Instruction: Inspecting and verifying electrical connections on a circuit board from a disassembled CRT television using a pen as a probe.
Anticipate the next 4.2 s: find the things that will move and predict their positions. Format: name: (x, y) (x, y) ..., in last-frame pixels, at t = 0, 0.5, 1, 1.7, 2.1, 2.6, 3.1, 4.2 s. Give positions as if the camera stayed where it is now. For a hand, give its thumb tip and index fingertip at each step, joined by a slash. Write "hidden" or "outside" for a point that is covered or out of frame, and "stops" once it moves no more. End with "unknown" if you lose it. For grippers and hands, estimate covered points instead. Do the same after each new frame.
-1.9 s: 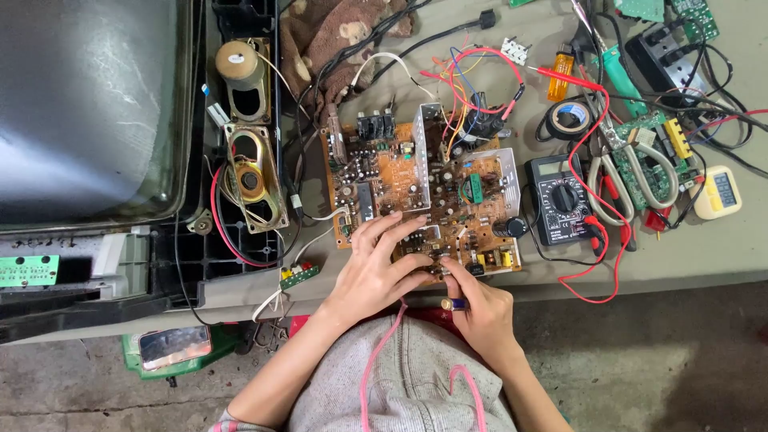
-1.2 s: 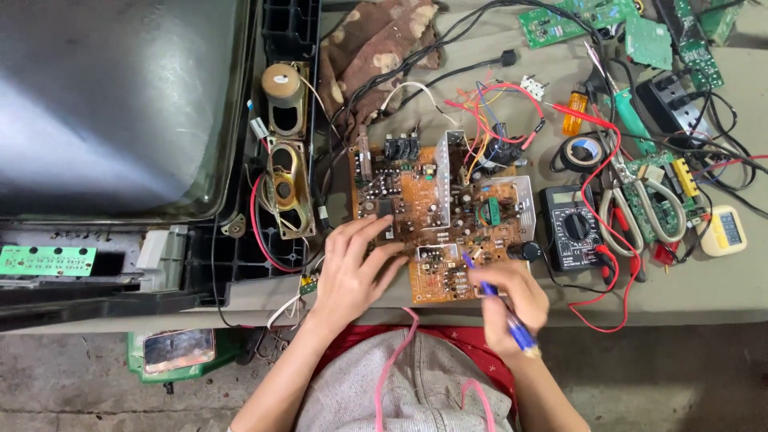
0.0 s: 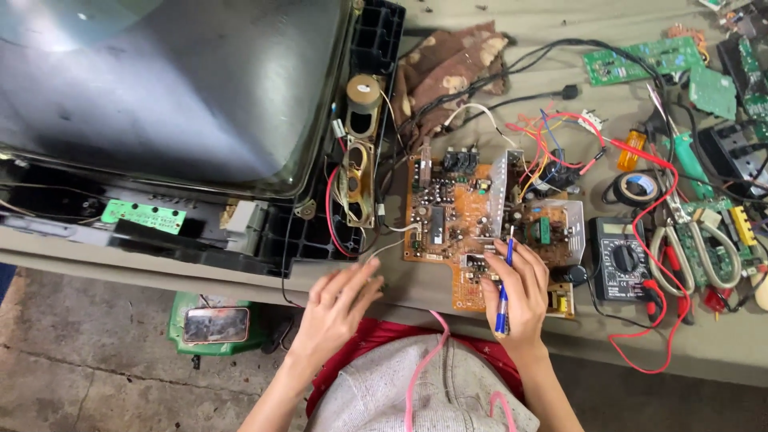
blue pen: (505, 286) (503, 289) (502, 288) (508, 286) (514, 287) (510, 284) (510, 280) (472, 256)
small green circuit board with cream cable: (356, 280) (302, 292) (30, 101) (73, 147) (94, 193) stops
left hand: (375, 291)/(380, 272) (310, 311)/(302, 308) (7, 87)/outside (77, 138)/(73, 114) (74, 125)/(47, 86) (433, 352)/(443, 314) (432, 224)/(435, 204) (430, 232)/(423, 199)
right hand: (479, 274)/(487, 256) (480, 279)/(485, 260) (481, 279)/(486, 259) (485, 275)/(493, 254) (491, 276)/(499, 255) (493, 272)/(497, 250) (498, 267)/(496, 245) (455, 237)/(453, 221)

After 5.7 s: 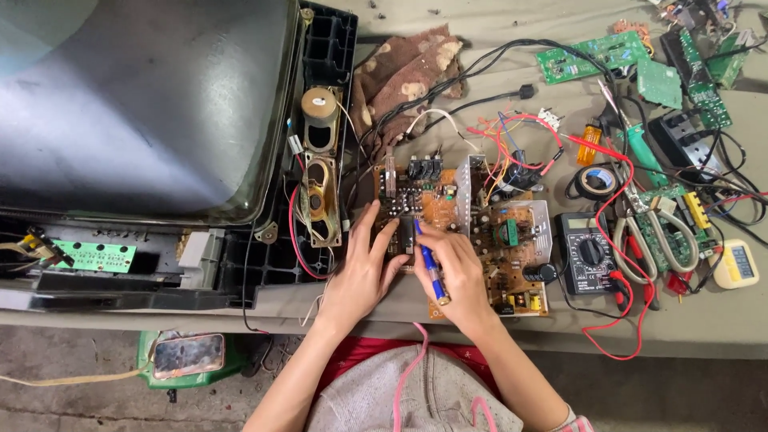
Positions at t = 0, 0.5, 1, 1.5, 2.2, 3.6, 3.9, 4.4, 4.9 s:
blue pen: (430, 262) (426, 257) (427, 254) (423, 255) (438, 255) (457, 255) stops
left hand: (406, 255)/(397, 223) (410, 258)/(399, 218) (409, 253)/(401, 214) (408, 253)/(398, 215) (407, 235)/(410, 212) (409, 190)/(408, 192) (413, 185)/(413, 181) (414, 188)/(414, 180) (422, 189)/(422, 181)
right hand: (419, 247)/(416, 241) (416, 239)/(415, 238) (419, 236)/(419, 234) (411, 238)/(412, 235) (428, 236)/(426, 232) (447, 235)/(449, 233) stops

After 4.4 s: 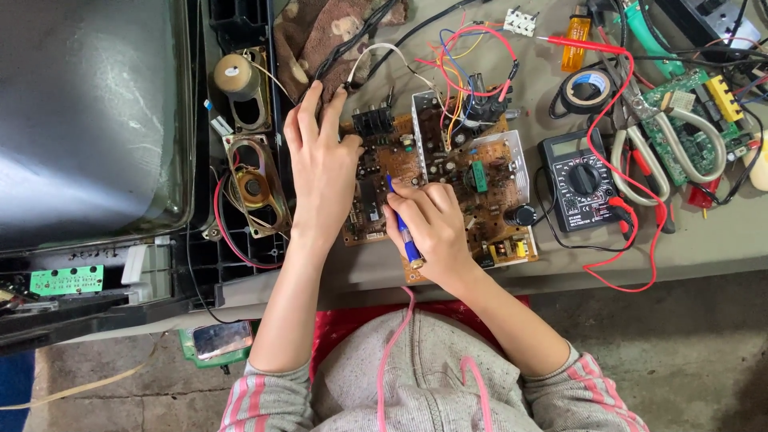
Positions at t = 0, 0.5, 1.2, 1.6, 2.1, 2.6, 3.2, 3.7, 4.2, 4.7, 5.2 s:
blue pen: (402, 222) (401, 222) (400, 226) (397, 235) (390, 235) (386, 228) (412, 201) (397, 162) (388, 160) stops
left hand: (361, 151)/(354, 144) (367, 152)/(361, 144) (374, 150)/(366, 147) (377, 160)/(364, 153) (374, 232)/(343, 183) (361, 228)/(347, 191) (361, 233)/(341, 198) (360, 228)/(338, 193) (361, 226)/(341, 194) stops
right hand: (385, 201)/(386, 199) (386, 202)/(387, 198) (382, 206)/(384, 202) (378, 214)/(378, 210) (372, 215)/(370, 209) (370, 213)/(363, 211) (391, 184)/(369, 174) (375, 158)/(375, 150) (371, 154)/(369, 146) (370, 153)/(372, 146) (366, 148)/(369, 144)

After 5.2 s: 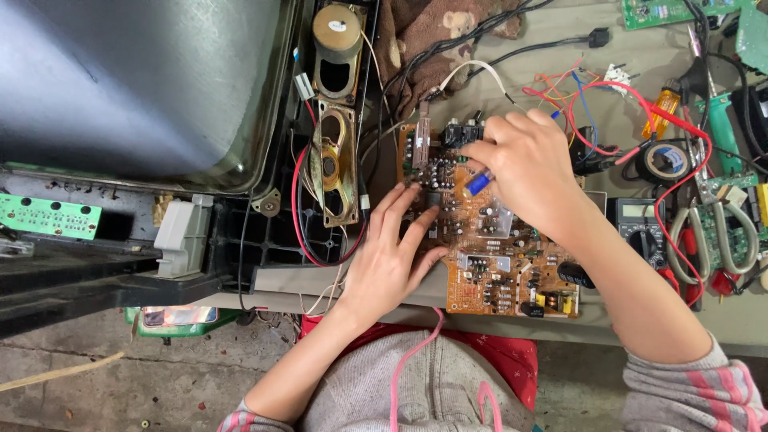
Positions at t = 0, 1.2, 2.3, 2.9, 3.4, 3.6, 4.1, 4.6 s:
blue pen: (484, 179) (488, 206) (488, 206) (488, 207) (483, 212) stops
left hand: (448, 246)/(437, 207) (464, 156)/(464, 143) (459, 165)/(463, 144) (458, 166)/(462, 147) (459, 166)/(459, 150) (458, 167)/(457, 151) (457, 164)/(457, 149) (459, 158)/(455, 149)
right hand: (469, 159)/(473, 155) (502, 176)/(480, 163) (495, 184)/(489, 145) (493, 184)/(484, 145) (494, 183)/(476, 163) stops

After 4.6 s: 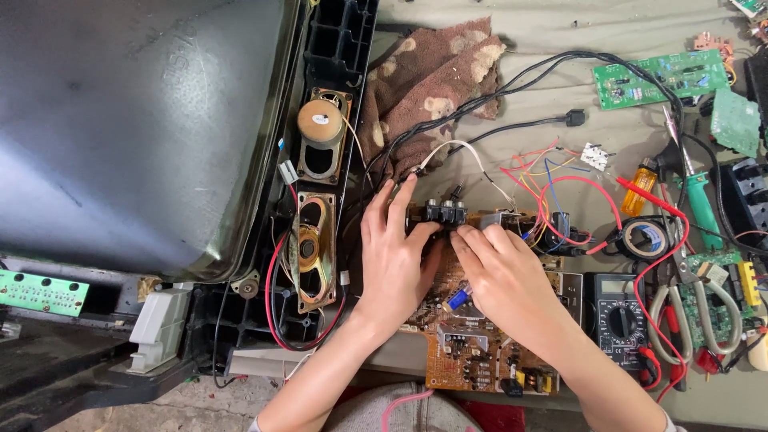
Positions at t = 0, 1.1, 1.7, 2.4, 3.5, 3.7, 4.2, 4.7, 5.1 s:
blue pen: (463, 295) (463, 298) (462, 296) (465, 298) (464, 301) (466, 299) (527, 340) (472, 331) (448, 324)
left hand: (439, 238)/(435, 228) (446, 240)/(435, 233) (449, 237)/(434, 234) (447, 237)/(432, 232) (449, 237)/(431, 239) (452, 243)/(436, 233) (421, 288)/(408, 244) (418, 292)/(406, 249) (417, 294)/(408, 246)
right hand: (476, 264)/(456, 241) (477, 267)/(460, 245) (474, 263)/(462, 242) (476, 262)/(463, 241) (476, 264)/(463, 243) (475, 264)/(463, 243) (488, 318)/(526, 264) (456, 318)/(459, 296) (436, 316)/(437, 286)

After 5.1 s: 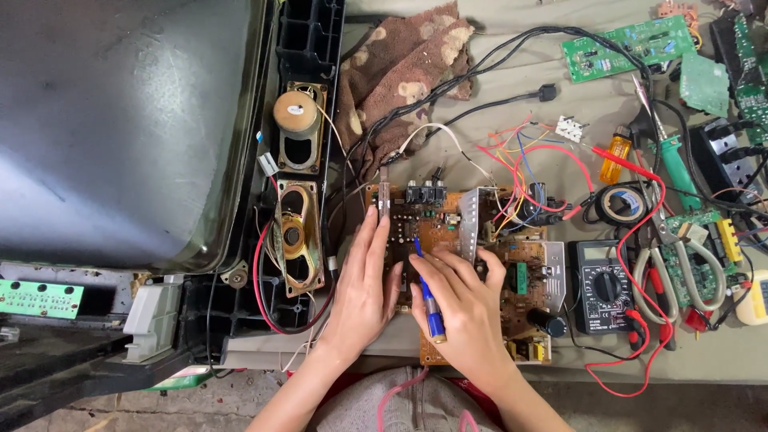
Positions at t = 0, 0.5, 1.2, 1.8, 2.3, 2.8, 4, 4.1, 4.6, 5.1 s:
blue pen: (427, 292) (427, 282) (429, 276) (430, 277) (429, 276) (433, 276) (436, 278) (433, 277) (434, 276) (428, 286)
right hand: (416, 285)/(414, 256) (417, 279)/(415, 245) (418, 280)/(418, 241) (420, 279)/(419, 242) (417, 281)/(418, 242) (422, 283)/(422, 244) (425, 279)/(425, 242) (422, 279)/(423, 242) (423, 277)/(423, 242) (419, 289)/(419, 249)

